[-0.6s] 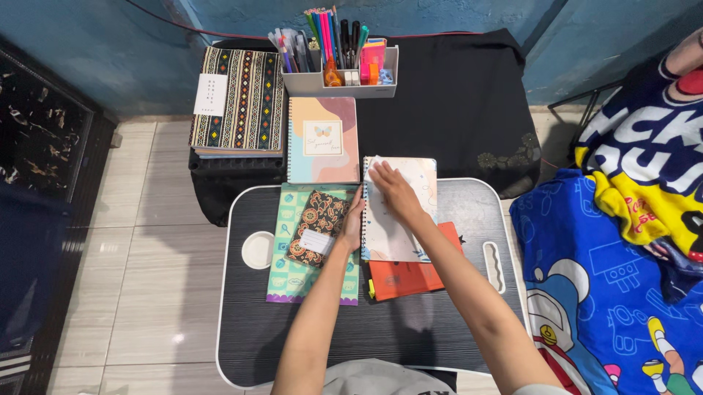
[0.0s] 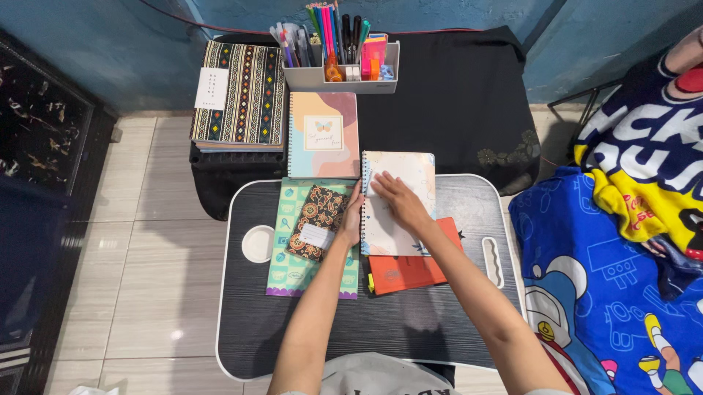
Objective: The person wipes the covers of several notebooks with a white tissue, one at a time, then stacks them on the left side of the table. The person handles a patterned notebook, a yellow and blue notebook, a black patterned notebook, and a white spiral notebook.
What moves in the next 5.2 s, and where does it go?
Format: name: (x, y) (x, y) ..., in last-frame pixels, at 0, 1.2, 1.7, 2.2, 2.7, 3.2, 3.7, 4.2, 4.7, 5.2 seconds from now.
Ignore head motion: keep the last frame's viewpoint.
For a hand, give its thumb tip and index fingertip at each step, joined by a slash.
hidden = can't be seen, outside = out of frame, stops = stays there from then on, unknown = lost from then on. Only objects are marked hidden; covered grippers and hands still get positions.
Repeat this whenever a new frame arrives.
white spiral notebook: (398, 204) (369, 198) (369, 199) (362, 195) (350, 192) (349, 193) (365, 188) (367, 195) (357, 187) (334, 143)
white tissue: (379, 182) (361, 233) (359, 197) (383, 193) (424, 133) (429, 136) (432, 142) stops
left hand: (362, 193)/(364, 178) (331, 195)/(333, 180) (332, 195)/(333, 180) (325, 194)/(325, 177) (313, 191)/(312, 173) (311, 191)/(312, 175) (326, 188)/(327, 171) (333, 193)/(332, 175) (327, 199)/(317, 176) (301, 149)/(295, 141)
right hand: (394, 203)/(373, 182) (381, 243)/(356, 227) (379, 212)/(357, 192) (395, 205)/(385, 197) (427, 142)/(422, 135) (423, 148)/(421, 135) (408, 167)/(411, 152) (402, 214)/(406, 195) (392, 207)/(395, 188) (369, 161)/(370, 147)

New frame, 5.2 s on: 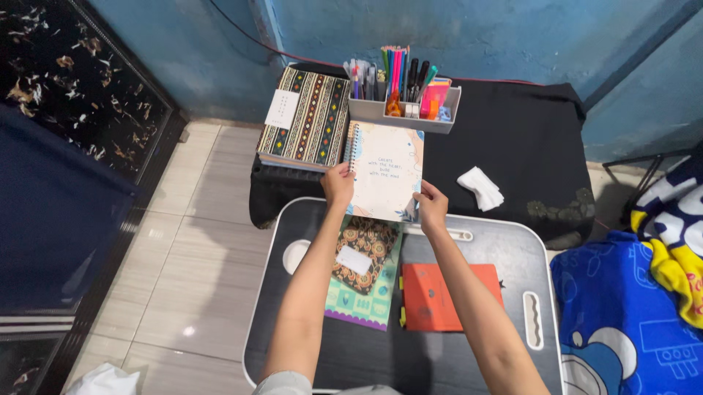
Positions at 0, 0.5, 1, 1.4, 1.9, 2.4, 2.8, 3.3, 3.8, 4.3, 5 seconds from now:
white spiral notebook: (384, 171) (382, 157) (379, 160) (378, 158) (378, 159) (374, 158) (382, 157) stops
orange-red notebook: (451, 297) (451, 297) (451, 297) (451, 297) (451, 297) (451, 297) (451, 297) (451, 297) (457, 289) (455, 293) (452, 282)
left hand: (354, 172)/(350, 163) (345, 156)/(349, 151) (353, 168)/(352, 159) (377, 181)/(364, 158) (375, 181)/(365, 159) (388, 199)/(383, 175) (401, 236)/(400, 216) (441, 279)/(436, 250) (448, 283)/(441, 256) (443, 271)/(443, 257) (400, 223)/(414, 235)
right hand: (415, 194)/(419, 180) (408, 178)/(410, 167) (405, 181)/(412, 170) (392, 186)/(399, 171) (392, 188)/(399, 171) (408, 201)/(413, 184) (429, 230)/(431, 215) (478, 258)/(484, 244) (487, 260)/(495, 254) (462, 277)/(465, 256) (469, 260)/(461, 258)

